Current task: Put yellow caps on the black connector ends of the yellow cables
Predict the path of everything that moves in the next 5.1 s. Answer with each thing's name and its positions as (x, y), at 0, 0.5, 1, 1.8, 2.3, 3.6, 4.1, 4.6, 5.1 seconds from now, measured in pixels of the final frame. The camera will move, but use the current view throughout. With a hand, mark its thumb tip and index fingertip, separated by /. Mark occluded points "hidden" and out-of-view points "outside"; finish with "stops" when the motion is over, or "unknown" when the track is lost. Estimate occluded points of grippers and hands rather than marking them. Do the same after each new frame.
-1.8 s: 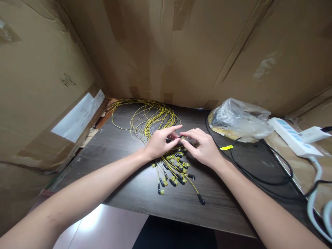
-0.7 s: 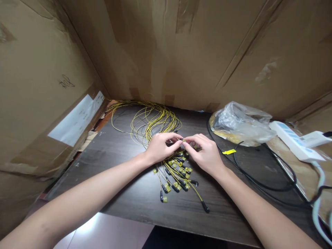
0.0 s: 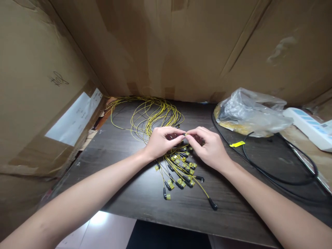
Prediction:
right hand: (187, 137)/(185, 138) (188, 135)/(187, 142) (188, 136)/(187, 139) (187, 136)/(186, 142) (187, 138)/(187, 140) (187, 138)/(188, 146) (187, 137)/(190, 147) (188, 136)/(192, 148) (188, 136)/(192, 148)

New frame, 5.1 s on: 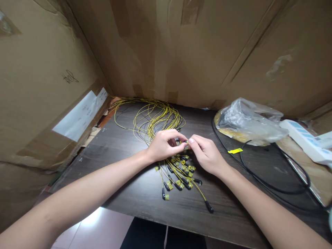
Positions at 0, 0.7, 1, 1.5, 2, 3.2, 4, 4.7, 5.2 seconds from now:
right hand: (189, 139)/(193, 151) (187, 142)/(188, 146) (189, 139)/(193, 151) (190, 139)/(194, 152) (190, 139)/(192, 151) (189, 139)/(191, 150) (188, 141)/(190, 148) (189, 139)/(193, 152) (189, 139)/(192, 151)

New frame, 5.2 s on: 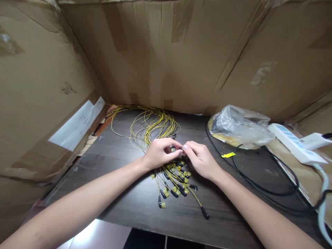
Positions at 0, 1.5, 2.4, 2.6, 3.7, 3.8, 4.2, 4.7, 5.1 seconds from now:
right hand: (183, 145)/(187, 157) (183, 145)/(188, 157) (183, 147)/(184, 152) (184, 145)/(189, 157) (183, 146)/(184, 154) (182, 147)/(183, 151) (184, 144)/(186, 155) stops

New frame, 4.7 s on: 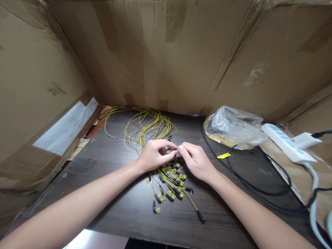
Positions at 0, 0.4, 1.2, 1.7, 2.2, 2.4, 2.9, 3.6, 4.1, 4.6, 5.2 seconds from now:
right hand: (179, 147)/(184, 159) (179, 148)/(183, 159) (178, 150)/(179, 154) (178, 150)/(180, 158) (178, 149)/(179, 156) (178, 148)/(183, 160) (178, 150)/(179, 155) (178, 149)/(182, 158) (178, 150)/(181, 158) (177, 150)/(178, 156) (176, 153)/(178, 158)

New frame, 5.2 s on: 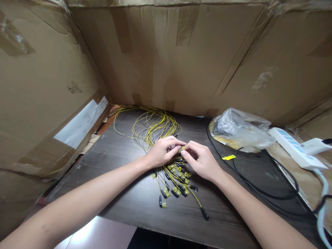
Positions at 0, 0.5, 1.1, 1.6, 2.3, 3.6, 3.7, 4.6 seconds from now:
yellow cable with black connector: (180, 147) (179, 147) (179, 148) (179, 149) (181, 150) (171, 145) (171, 144) hidden
small yellow cap: (183, 148) (182, 148) (183, 149) (182, 150) (184, 151) (176, 147) (176, 146) (182, 146)
left hand: (181, 147)/(186, 146) (179, 149)/(187, 139) (180, 149)/(184, 136) (179, 150)/(184, 139) (180, 151)/(187, 138) (168, 145)/(173, 141) (169, 145)/(172, 142) (184, 159)/(184, 155)
right hand: (182, 151)/(184, 156) (182, 150)/(186, 151) (183, 150)/(179, 146) (183, 152)/(179, 148) (183, 152)/(186, 150) (207, 134)/(223, 147) (209, 133)/(224, 146) (196, 139)/(209, 152)

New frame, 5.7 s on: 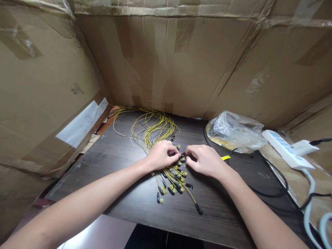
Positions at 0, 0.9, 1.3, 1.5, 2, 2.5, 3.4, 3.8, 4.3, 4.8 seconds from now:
yellow cable with black connector: (182, 155) (177, 147) (181, 150) (179, 149) (178, 147) (177, 145) (178, 147) (179, 149) stops
small yellow cap: hidden hidden hidden hidden (197, 152) (181, 148) (180, 147) (181, 149) stops
left hand: (180, 155)/(179, 156) (178, 150)/(182, 144) (180, 153)/(184, 145) (181, 152)/(185, 145) (179, 149)/(183, 146) (178, 147)/(180, 144) (179, 149)/(180, 147) (179, 151)/(180, 149) stops
right hand: (189, 158)/(187, 157) (190, 156)/(189, 155) (185, 152)/(184, 153) (183, 149)/(182, 152) (193, 153)/(192, 153) (184, 148)/(183, 150) (181, 150)/(181, 149) (182, 146)/(182, 154) stops

